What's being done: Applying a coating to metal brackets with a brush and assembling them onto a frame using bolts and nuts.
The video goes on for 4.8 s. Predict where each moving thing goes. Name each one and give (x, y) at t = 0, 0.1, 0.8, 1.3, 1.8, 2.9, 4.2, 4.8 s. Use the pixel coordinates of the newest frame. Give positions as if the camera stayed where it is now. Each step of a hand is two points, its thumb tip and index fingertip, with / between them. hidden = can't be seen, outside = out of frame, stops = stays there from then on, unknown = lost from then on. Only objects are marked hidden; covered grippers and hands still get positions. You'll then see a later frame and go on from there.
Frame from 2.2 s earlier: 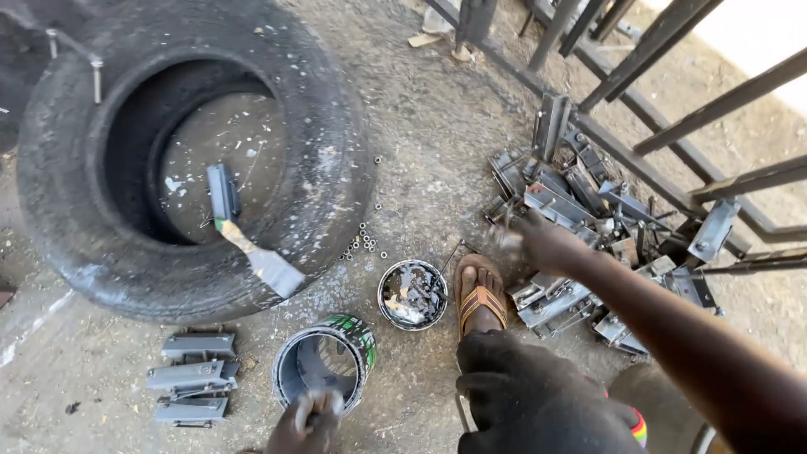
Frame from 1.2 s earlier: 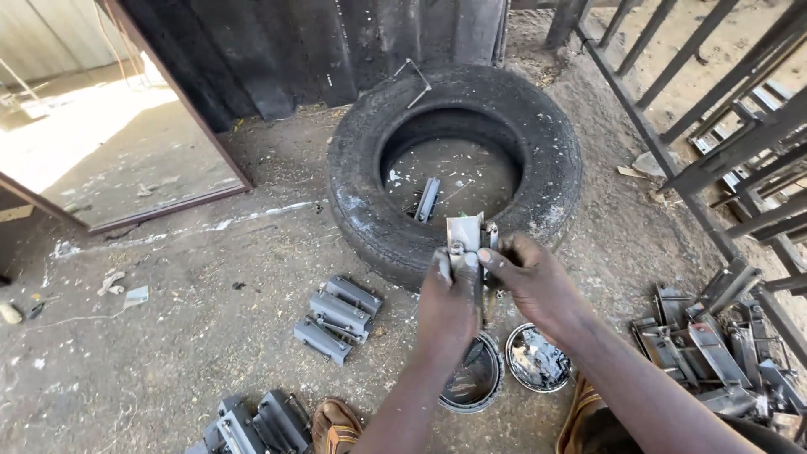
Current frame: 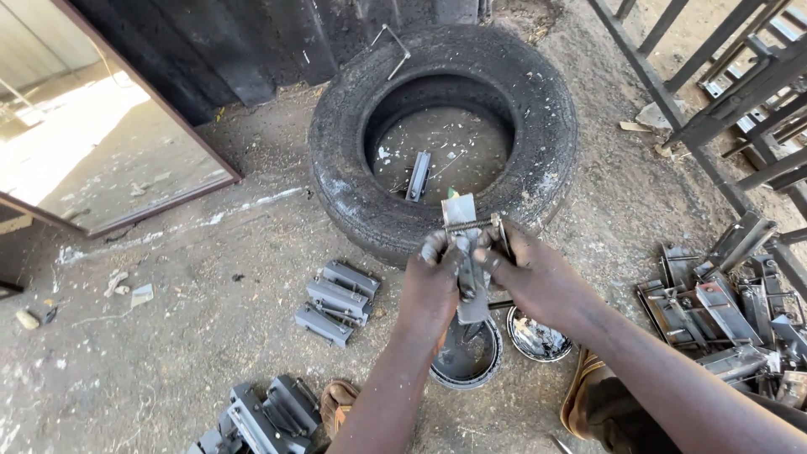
metal angle bracket: (467, 259) (447, 254) (406, 210) (451, 222) (450, 243) (355, 252) (390, 207) (357, 204)
metal clamp bars with bolts: (497, 252) (510, 252) (517, 180) (478, 228) (479, 229) hidden (450, 439) (450, 439)
paintbrush with green-tipped handle: (453, 195) (453, 195) (453, 195) (453, 195) (453, 195) (453, 195) (453, 195) (449, 227)
left hand: (465, 242)/(471, 240) (438, 247)/(448, 243) (410, 230)/(407, 235) (450, 252)/(461, 236) (456, 253)/(453, 246) (346, 244)/(336, 251) (382, 249)/(377, 239) (341, 243)/(339, 232)
right hand: (474, 254)/(480, 263) (495, 238)/(484, 249) (526, 194)/(505, 232) (465, 265)/(476, 262) (453, 265)/(460, 262) (500, 444)/(476, 416) (467, 203)/(467, 210) (457, 227)/(474, 229)

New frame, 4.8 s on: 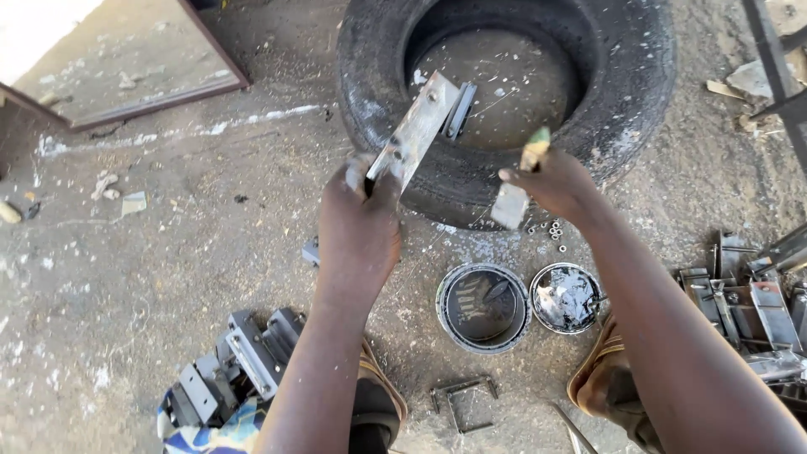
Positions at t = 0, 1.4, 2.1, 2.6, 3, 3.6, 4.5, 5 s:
metal angle bracket: (414, 132) (433, 139) (479, 132) (492, 134) (503, 115) (528, 155) (556, 169) (568, 149)
paintbrush with green-tipped handle: (521, 179) (509, 303) (510, 301) (517, 302) (519, 316) (753, 119) (686, 120) (745, 101)
left hand: (390, 183)/(382, 167) (396, 182)/(393, 164) (427, 178)/(443, 159) (451, 167)/(456, 161) (450, 170)/(461, 162) (481, 194)/(481, 187) (532, 180)/(533, 179) (519, 176)/(522, 174)
right hand: (508, 177)/(525, 182) (504, 305)/(508, 325) (527, 288)/(514, 285) (524, 293)/(516, 298) (525, 307)/(518, 311) (749, 117)/(736, 112) (671, 113)/(657, 104) (691, 113)/(701, 92)

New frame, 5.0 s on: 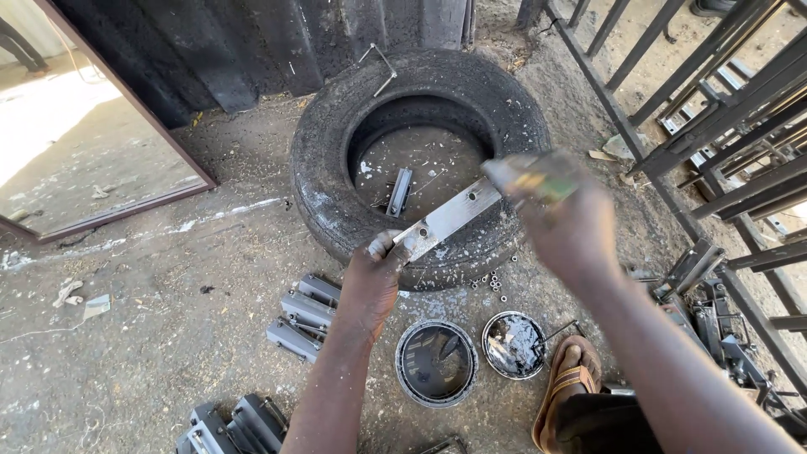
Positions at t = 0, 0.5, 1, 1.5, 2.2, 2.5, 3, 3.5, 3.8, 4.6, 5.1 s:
metal angle bracket: (446, 218) (440, 215) (436, 217) (424, 204) (423, 209) (436, 205) (436, 220) (436, 216) (429, 216) (444, 221) (441, 217)
paintbrush with green-tipped handle: (530, 182) (551, 169) (538, 166) (452, 239) (451, 256) (480, 203) (546, 161) (511, 177) (472, 225) (550, 169) (554, 168)
left hand: (415, 240)/(421, 238) (403, 242)/(406, 241) (404, 243)/(407, 236) (391, 241)/(397, 237) (389, 231)/(404, 235) (400, 231)/(414, 233) (404, 232)/(413, 239) (390, 263)/(390, 263) (389, 264)/(384, 264) (394, 256)/(385, 271) (396, 260)/(413, 247)
right hand: (510, 190)/(516, 176) (535, 187)/(531, 165) (530, 175)/(520, 162) (451, 242)/(432, 231) (452, 256)/(425, 245) (477, 211)/(466, 198) (534, 170)/(531, 152) (511, 181)/(500, 167) (483, 239)/(456, 223) (538, 175)/(530, 165) (544, 179)/(536, 163)

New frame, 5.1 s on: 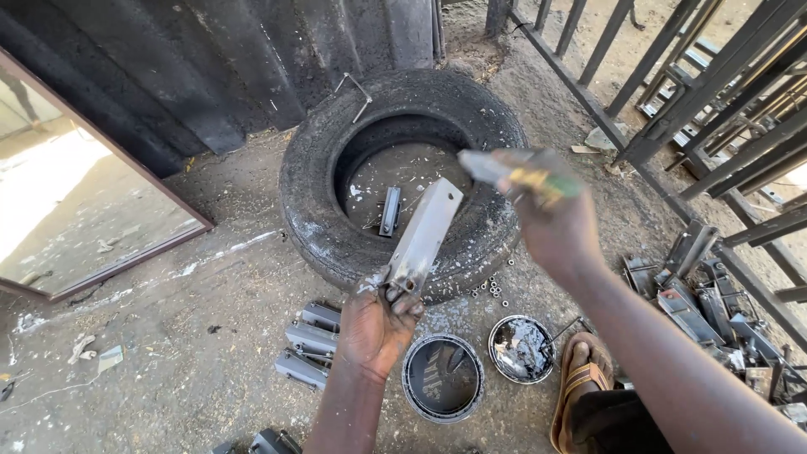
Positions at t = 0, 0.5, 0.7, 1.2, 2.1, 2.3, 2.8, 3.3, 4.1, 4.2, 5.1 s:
metal angle bracket: (424, 236) (408, 218) (403, 215) (391, 209) (378, 205) (388, 197) (439, 228) (451, 238) (445, 238) (449, 239) (448, 244)
paintbrush with green-tipped handle: (520, 178) (474, 205) (465, 234) (480, 210) (468, 238) (470, 237) (496, 210) (502, 213) (572, 154) (574, 153) (548, 168)
left hand: (385, 283)/(401, 268) (377, 268)/(391, 265) (378, 264)/(394, 263) (375, 263)/(383, 259) (363, 265)/(369, 262) (369, 259)/(374, 259) (398, 275)/(401, 264) (417, 276)/(404, 270) (403, 282)/(402, 278) (409, 284)/(399, 275) (413, 276)/(406, 284)
right hand: (511, 190)/(502, 176) (466, 213)/(454, 198) (455, 236)/(439, 227) (470, 224)/(470, 197) (463, 247)/(451, 228) (467, 246)/(454, 232) (516, 226)/(481, 188) (502, 221)/(485, 208) (553, 161)/(561, 140) (560, 158)/(564, 134) (531, 179)/(534, 153)

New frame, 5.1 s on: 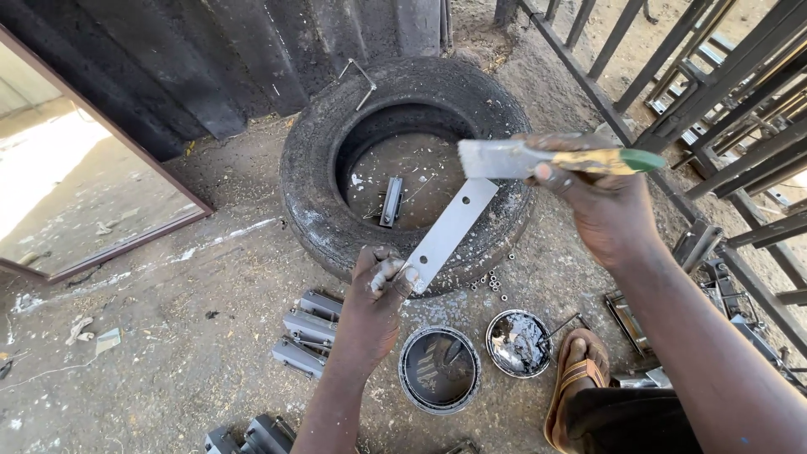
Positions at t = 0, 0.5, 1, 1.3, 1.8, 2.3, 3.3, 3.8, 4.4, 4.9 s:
metal angle bracket: (449, 236) (439, 242) (433, 231) (425, 236) (440, 255) (432, 257) (416, 262) (382, 245) (323, 229) (313, 232)
paintbrush with green-tipped handle: (555, 160) (508, 189) (495, 231) (498, 212) (490, 209) (433, 274) (408, 303) (461, 248) (437, 343) (432, 351)
left hand: (412, 267)/(405, 275) (410, 272)/(403, 277) (408, 271)/(401, 273) (391, 273)/(391, 280) (399, 289)/(399, 280) (418, 300)/(415, 293) (410, 278)/(424, 296) (370, 282)/(379, 286) (305, 264)/(330, 261) (303, 259)/(331, 267)
right hand: (536, 170)/(541, 144) (504, 202)/(494, 183) (493, 245)/(475, 216) (490, 234)/(476, 222) (513, 236)/(501, 221) (444, 284)/(442, 280) (417, 293)/(424, 292) (466, 268)/(451, 247) (435, 353)/(434, 339) (432, 363)/(438, 373)

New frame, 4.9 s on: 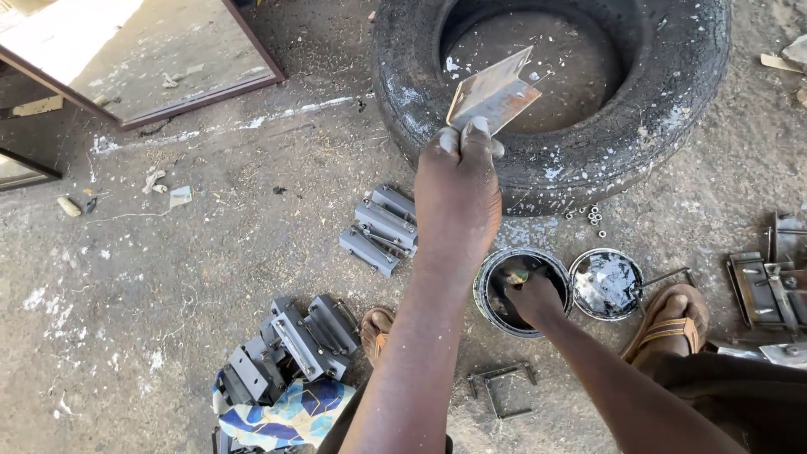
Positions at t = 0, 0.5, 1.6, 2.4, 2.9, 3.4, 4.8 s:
metal angle bracket: (493, 97) (499, 106) (606, 136) (633, 119) (644, 109) (655, 112) (613, 164)
paintbrush with green-tipped handle: (516, 276) (543, 281) (759, 110) outside outside outside (708, 139)
left hand: (473, 134)/(500, 153) (469, 137)/(500, 160) (552, 144)/(569, 190) (560, 138)/(573, 187) (573, 135)/(593, 176) (577, 147)/(597, 182) (587, 183)/(586, 205)
right hand: (513, 288)/(517, 299) (530, 288)/(534, 295) (785, 100)/(735, 90) outside outside outside (670, 160)/(657, 139)

